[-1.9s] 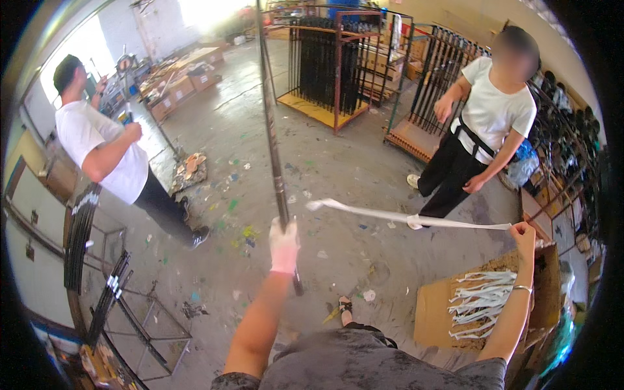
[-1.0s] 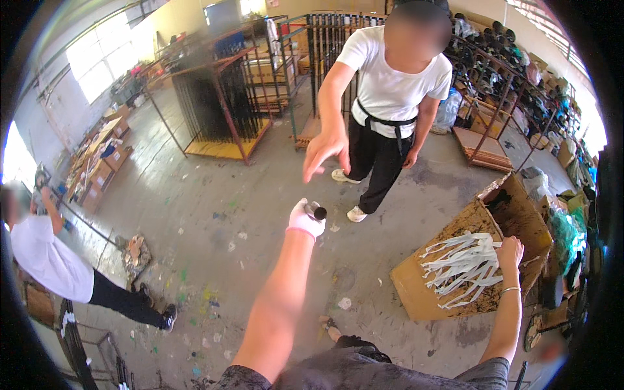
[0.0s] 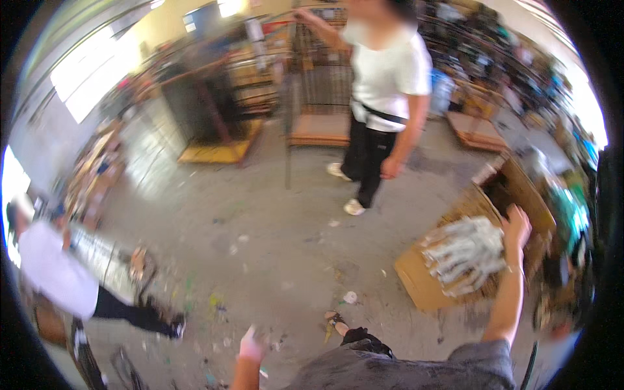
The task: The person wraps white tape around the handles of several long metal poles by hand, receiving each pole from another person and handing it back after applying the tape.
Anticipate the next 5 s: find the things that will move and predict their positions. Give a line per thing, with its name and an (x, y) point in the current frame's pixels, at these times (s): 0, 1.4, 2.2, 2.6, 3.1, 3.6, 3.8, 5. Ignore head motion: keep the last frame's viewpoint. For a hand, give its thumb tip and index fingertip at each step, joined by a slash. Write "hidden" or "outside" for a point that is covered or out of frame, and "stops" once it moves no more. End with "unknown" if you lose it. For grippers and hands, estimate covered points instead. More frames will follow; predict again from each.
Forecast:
long black pole: hidden hidden (67, 271) (67, 271) (67, 271) (99, 238) (107, 218) (116, 227)
white tape strip: hidden hidden hidden hidden (61, 295) (107, 300) (115, 288) (177, 298)
left hand: (259, 327)/(264, 325) (243, 387)/(248, 381) (277, 364)/(271, 360) (257, 356)/(265, 353) (233, 353)/(237, 348) (113, 322)/(92, 325) (120, 309)/(107, 307) (201, 312)/(201, 298)
right hand: (506, 218)/(511, 211) (344, 265)/(346, 266) (385, 294)/(388, 296) (377, 306)/(378, 308) (368, 296)/(369, 298) (377, 296)/(379, 297) (387, 297)/(389, 298) (208, 305)/(205, 298)

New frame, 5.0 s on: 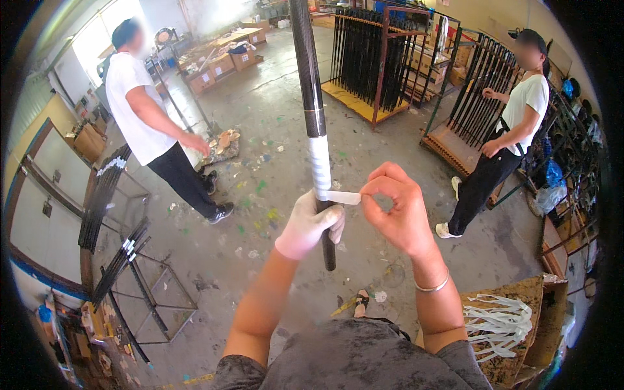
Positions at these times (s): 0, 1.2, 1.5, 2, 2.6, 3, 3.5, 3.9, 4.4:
long black pole: (309, 83) (353, 103) (333, 104) (318, 116) (318, 193) (413, 183) (449, 171) (466, 113) hidden
white tape strip: (327, 180) (451, 208) (448, 208) (436, 216) (453, 311) (490, 320) (517, 293) hidden hidden
left hand: (341, 208)/(348, 196) (355, 204)/(354, 202) (342, 192)/(344, 193) (327, 193)/(329, 199) (328, 205)/(328, 212) (409, 170)/(409, 174) (442, 161)/(445, 161) (455, 161)/(457, 175) (290, 279)/(297, 285)
right hand: (368, 205)/(369, 198) (554, 260)/(553, 263) (549, 267)/(549, 271) (544, 273)/(544, 277) (518, 320)/(522, 320) (529, 327)/(533, 326) (530, 328)/(540, 324) (531, 326)/(541, 321) (463, 303)/(464, 303)

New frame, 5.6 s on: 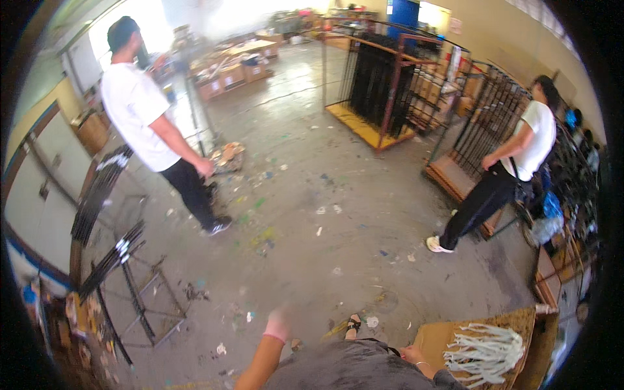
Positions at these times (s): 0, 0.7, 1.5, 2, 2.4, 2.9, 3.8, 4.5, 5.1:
long black pole: (202, 112) (202, 112) (271, 83) (290, 93) (305, 116) (310, 119) (301, 143) (418, 260) (467, 201)
white tape strip: hidden (158, 111) (225, 138) (299, 170) (316, 200) (326, 200) (527, 269) (514, 337) (524, 336)
left hand: (288, 307)/(292, 307) (288, 293)/(290, 293) (216, 167)/(201, 154) (286, 211)/(325, 225) (298, 242)/(333, 256) (346, 247)/(343, 244) (337, 228)/(332, 227) (412, 235)/(416, 243) (461, 201)/(466, 204)
right hand: (399, 350)/(400, 352) (399, 335)/(402, 337) (407, 342)/(409, 343) (370, 243)/(370, 231) (337, 232)/(337, 228) (366, 247)/(376, 230) (515, 310)/(516, 314) (511, 350)/(516, 350) (516, 359)/(518, 362)

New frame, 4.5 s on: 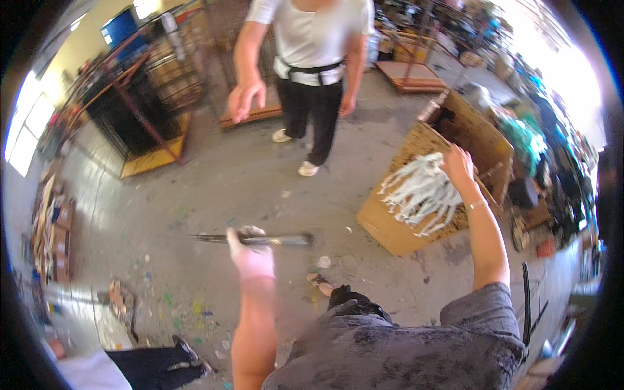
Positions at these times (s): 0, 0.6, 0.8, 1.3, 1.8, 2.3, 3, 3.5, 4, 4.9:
long black pole: (255, 240) (245, 135) (227, 109) hidden hidden hidden hidden hidden hidden hidden
white tape strip: (429, 175) (440, 162) hidden hidden hidden hidden hidden hidden hidden hidden
bunch of white tape strips: (422, 190) (422, 190) (423, 187) (417, 196) (357, 235) (494, 143) (500, 159) hidden hidden hidden
left hand: (227, 230)/(238, 231) (239, 142)/(246, 138) (232, 144)/(247, 143) (225, 277)/(230, 276) (245, 345)/(248, 342) (250, 344)/(250, 341) (266, 336)/(268, 333) (276, 374)/(275, 369) (264, 363)/(266, 357) (284, 363)/(279, 358)
right hand: (444, 168)/(448, 163) (458, 167)/(464, 167) (456, 178)/(461, 178) (447, 200)/(448, 199) (287, 247)/(289, 245) (499, 210)/(511, 210) (382, 276)/(383, 278) (294, 254)/(295, 253) (337, 259)/(340, 261) (336, 259)/(338, 259)

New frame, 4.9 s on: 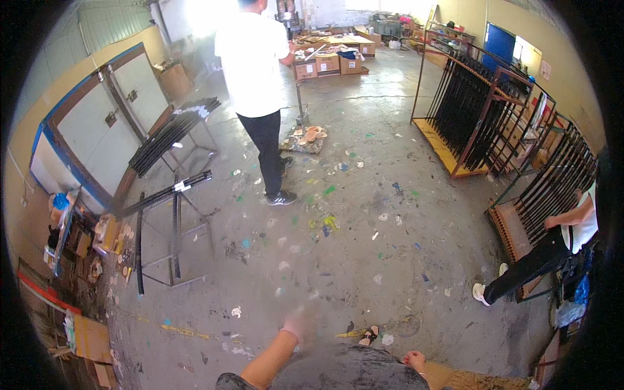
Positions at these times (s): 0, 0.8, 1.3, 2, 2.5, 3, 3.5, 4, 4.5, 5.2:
long black pole: hidden hidden hidden (318, 74) (318, 74) (318, 74) (318, 74) (391, 77) (470, 116) (477, 146)
white tape strip: hidden hidden hidden hidden (302, 98) (302, 98) (302, 98) (338, 110) (451, 166) (455, 207)
left hand: (313, 318)/(315, 312) (318, 309)/(320, 307) (323, 310)/(326, 310) (327, 314)/(327, 308) (324, 311)/(325, 308) (328, 300)/(330, 300) (336, 236)/(321, 219) (325, 140)/(319, 133) (423, 211)/(423, 205) (429, 248)/(437, 231)
right hand: (407, 352)/(406, 353) (401, 363)/(399, 364) (402, 361)/(402, 361) (400, 358)/(399, 360) (405, 349)/(405, 350) (408, 353)/(408, 353) (414, 349)/(413, 350) (420, 359)/(419, 361) (440, 219)/(444, 208) (449, 243)/(453, 240)

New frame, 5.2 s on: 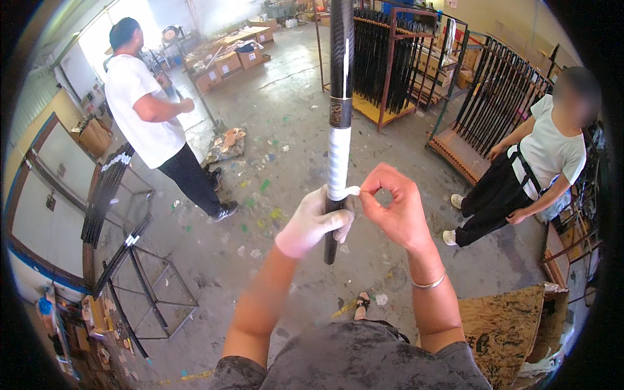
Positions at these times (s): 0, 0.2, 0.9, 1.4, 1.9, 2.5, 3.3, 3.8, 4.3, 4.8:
long black pole: (341, 88) (357, 94) (362, 103) (356, 95) (341, 98) (339, 137) (464, 182) (485, 151) hidden hidden
white tape strip: (338, 164) (348, 169) (447, 202) (455, 199) (451, 195) (436, 220) (501, 329) (497, 331) stops
left hand: (348, 211)/(351, 191) (357, 214)/(357, 196) (355, 208)/(353, 209) (355, 189)/(354, 186) (347, 179)/(350, 182) (338, 194)/(337, 196) (448, 180)/(450, 181) (475, 157)/(482, 166) (330, 270)/(330, 271) (261, 299)/(268, 298)
right hand: (365, 199)/(369, 195) (370, 206)/(371, 195) (539, 240)/(539, 242) (552, 251)/(550, 254) (557, 251)/(555, 252) (536, 262)/(537, 264) (528, 340)/(530, 340) (529, 342)/(535, 341) (533, 335)/(543, 330) (412, 325)/(421, 320)

